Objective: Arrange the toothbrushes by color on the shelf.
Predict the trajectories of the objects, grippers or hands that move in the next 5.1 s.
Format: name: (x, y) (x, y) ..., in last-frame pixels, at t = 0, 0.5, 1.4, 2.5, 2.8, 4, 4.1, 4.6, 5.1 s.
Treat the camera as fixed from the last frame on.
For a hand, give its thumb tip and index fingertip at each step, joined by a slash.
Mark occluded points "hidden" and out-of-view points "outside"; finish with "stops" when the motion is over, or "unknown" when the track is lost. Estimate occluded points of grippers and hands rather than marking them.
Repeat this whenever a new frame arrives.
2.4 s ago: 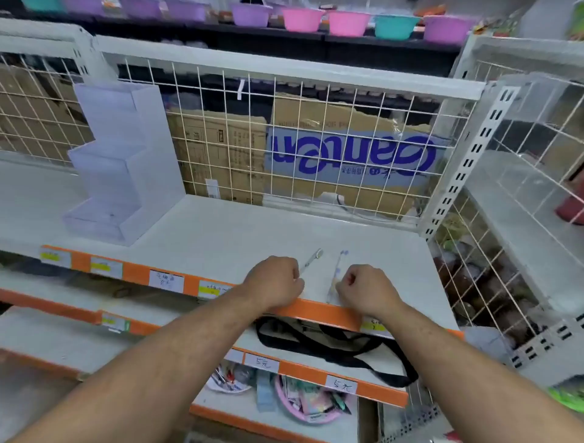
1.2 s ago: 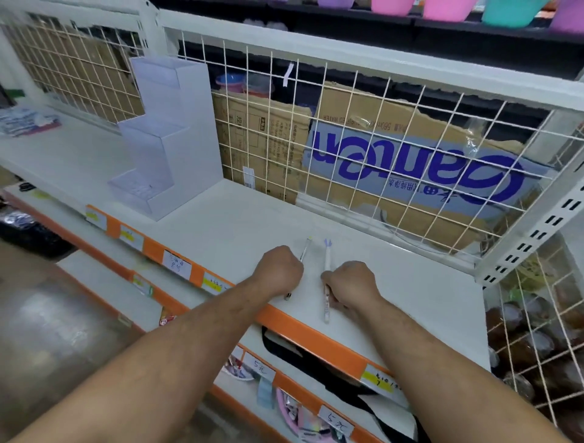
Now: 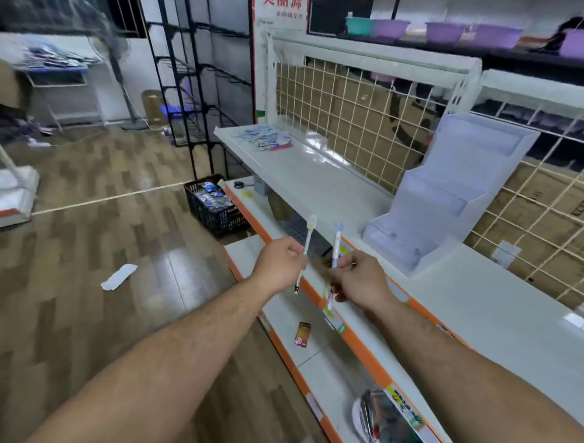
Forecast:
pale green pen with black tip: (305, 254) (273, 197) (230, 152) (281, 141) (292, 152) hidden hidden (292, 164) (292, 164)
cream, blue and brown pen: (334, 265) (299, 202) (249, 157) (288, 143) (294, 152) (317, 179) (320, 182) (327, 189) (326, 188)
left hand: (303, 258)/(304, 257) (272, 203)/(272, 200) (226, 156)/(229, 153) (275, 141)/(277, 138) (283, 150)/(287, 151) (306, 161)/(311, 160) (307, 162)/(312, 161) (314, 169)/(318, 168) (306, 164)/(309, 163)
right hand: (335, 274)/(339, 271) (302, 207)/(303, 203) (248, 160)/(251, 159) (286, 145)/(288, 146) (294, 153)/(295, 156) (317, 181)/(317, 181) (321, 184)/(321, 184) (329, 190)/(329, 192) (314, 169)/(321, 169)

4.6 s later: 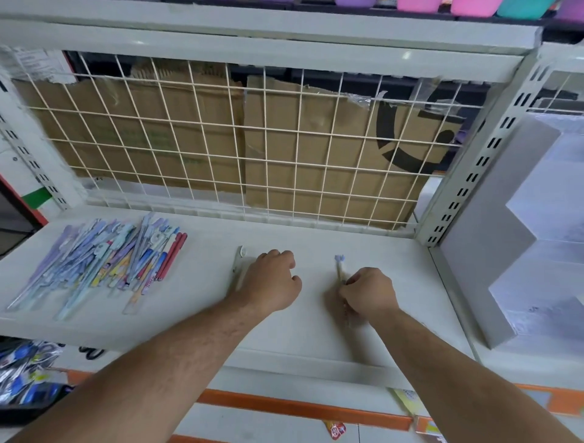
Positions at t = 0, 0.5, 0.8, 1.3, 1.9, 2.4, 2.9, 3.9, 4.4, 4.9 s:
red pen: hidden hidden hidden hidden hidden hidden (187, 240) (254, 255) (314, 261) (305, 261)
cream pen with lavender-blue cap: hidden hidden hidden hidden hidden hidden hidden (268, 273) (333, 278) (341, 290)
cream, blue and pink pen: hidden hidden hidden hidden hidden hidden (185, 240) (255, 275) (313, 283) (305, 282)
left hand: (296, 272)/(293, 261) (276, 271)/(273, 262) (224, 266)/(223, 257) (161, 252)/(155, 251) (168, 262)/(168, 256) (169, 261)/(176, 254) (165, 257)/(183, 238) (261, 249)/(274, 260) (323, 259)/(342, 267) (316, 261)/(325, 269)
right hand: (348, 290)/(347, 291) (304, 274)/(307, 263) (251, 271)/(255, 259) (215, 265)/(216, 258) (216, 270)/(219, 265) (222, 273)/(223, 273) (224, 275)/(227, 273) (245, 287)/(247, 307) (330, 297)/(327, 304) (344, 295)/(348, 300)

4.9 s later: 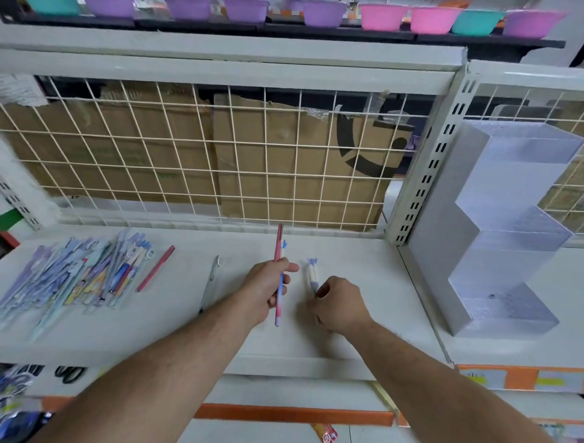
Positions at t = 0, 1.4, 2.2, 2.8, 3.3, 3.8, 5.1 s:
red pen: (278, 265) (316, 264) (402, 288) stops
cream, blue and pink pen: (280, 286) (324, 290) stops
red pen: (156, 269) (156, 269) (156, 269) (156, 269) (156, 269) (156, 269) (193, 259)
left hand: (289, 264)/(297, 271) (310, 268)/(313, 281) (367, 296)/(360, 293) (333, 285)/(326, 284) (211, 278)/(210, 271) (140, 276)/(140, 256) (191, 269)/(191, 269)
right hand: (316, 295)/(321, 300) (336, 279)/(333, 293) (402, 282)/(405, 296) (350, 291)/(353, 281) (227, 285)/(233, 278) (171, 279)/(182, 267) (183, 273)/(193, 275)

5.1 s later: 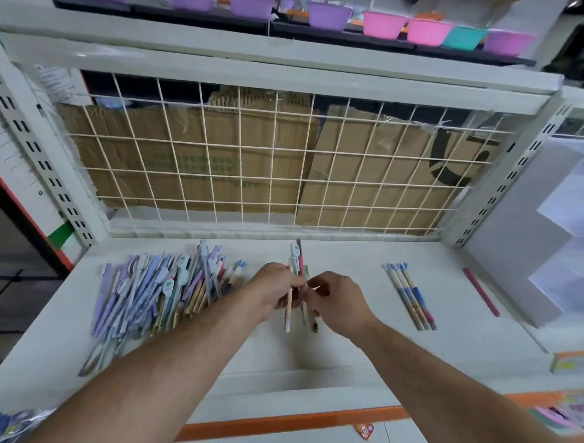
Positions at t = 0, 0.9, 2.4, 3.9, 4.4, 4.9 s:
red pen: (302, 272) (466, 293) (478, 294) stops
mint green pen with oval clip: (297, 279) (431, 297) (329, 298) (314, 278) stops
cream and yellow pen with blue cap: (289, 297) (428, 304) (302, 303) (400, 294) stops
left hand: (301, 283)/(303, 283) (436, 288)/(438, 296) (303, 286)/(304, 296) (372, 283)/(364, 278) (317, 290)/(309, 281) (233, 291)/(215, 280)
right hand: (303, 288)/(308, 290) (480, 306)/(474, 306) (335, 302)/(337, 304) (402, 288)/(402, 287) (343, 302)/(337, 289) (277, 297)/(274, 288)

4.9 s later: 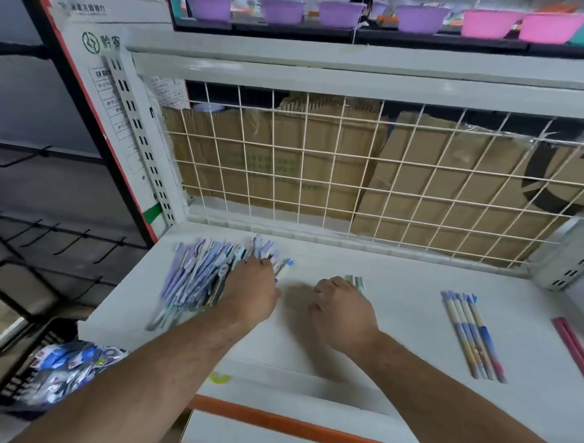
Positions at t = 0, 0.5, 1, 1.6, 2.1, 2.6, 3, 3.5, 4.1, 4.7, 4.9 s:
cream, blue and pink pen: hidden hidden hidden hidden hidden (312, 276) (350, 287) (436, 312) (516, 349) (535, 334) (535, 334)
solid blue pen: hidden hidden hidden hidden hidden (306, 286) (340, 305) (422, 326) (478, 342) (486, 336) (501, 338)
cream and yellow pen with lavender cap: hidden hidden hidden hidden hidden (289, 299) (321, 314) (430, 339) (506, 360) (503, 351) (509, 351)
white pen with lavender cap: hidden hidden hidden hidden hidden hidden hidden hidden (482, 361) (475, 351) (480, 350)
pair of translucent lilac pens: hidden hidden hidden hidden hidden (287, 297) (320, 312) (396, 328) (445, 342) (447, 337) (452, 337)
left hand: (277, 287)/(262, 273) (267, 285)/(267, 272) (269, 292)/(271, 287) (257, 292)/(264, 286) (260, 298)/(266, 297) (313, 281)/(313, 295) (347, 296)/(347, 308) (424, 314)/(428, 321) (473, 328)/(474, 335) (469, 314)/(479, 321) (471, 318)/(490, 325)
right hand: (316, 301)/(315, 291) (311, 297)/(313, 288) (319, 305)/(320, 300) (323, 310)/(322, 301) (323, 313)/(324, 305) (318, 304)/(322, 313) (337, 321)/(345, 326) (429, 337)/(431, 339) (506, 360)/(514, 372) (480, 349)/(485, 359) (494, 356)/(500, 364)

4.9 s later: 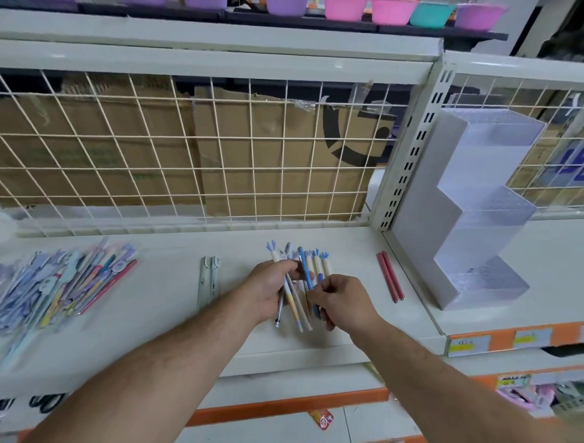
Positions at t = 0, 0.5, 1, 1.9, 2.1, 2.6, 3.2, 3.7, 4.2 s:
solid blue pen: (308, 279) (371, 275) (382, 277) stops
cream and yellow pen with lavender cap: (287, 288) (320, 282) (326, 278) (294, 273) stops
white pen with lavender cap: (296, 294) (327, 288) (331, 284) (277, 279) (284, 279) (302, 283) (296, 276) stops
pair of translucent lilac pens: (282, 290) (315, 286) (322, 282) (270, 292) (267, 298) (265, 293) (268, 294) (210, 294) (179, 292)
left hand: (297, 268)/(310, 271) (330, 264)/(337, 268) (338, 259)/(345, 261) (279, 270)/(291, 276) (271, 279)/(279, 280) (276, 275)/(281, 278) (270, 272)/(269, 279) (216, 280)/(218, 284) (182, 284)/(174, 282)
right hand: (312, 296)/(316, 301) (380, 289)/(378, 292) (360, 271)/(366, 279) (275, 294)/(281, 295) (283, 289)/(285, 296) (314, 278)/(317, 286) (279, 282)/(284, 287) (210, 291)/(219, 291) (210, 285)/(209, 288)

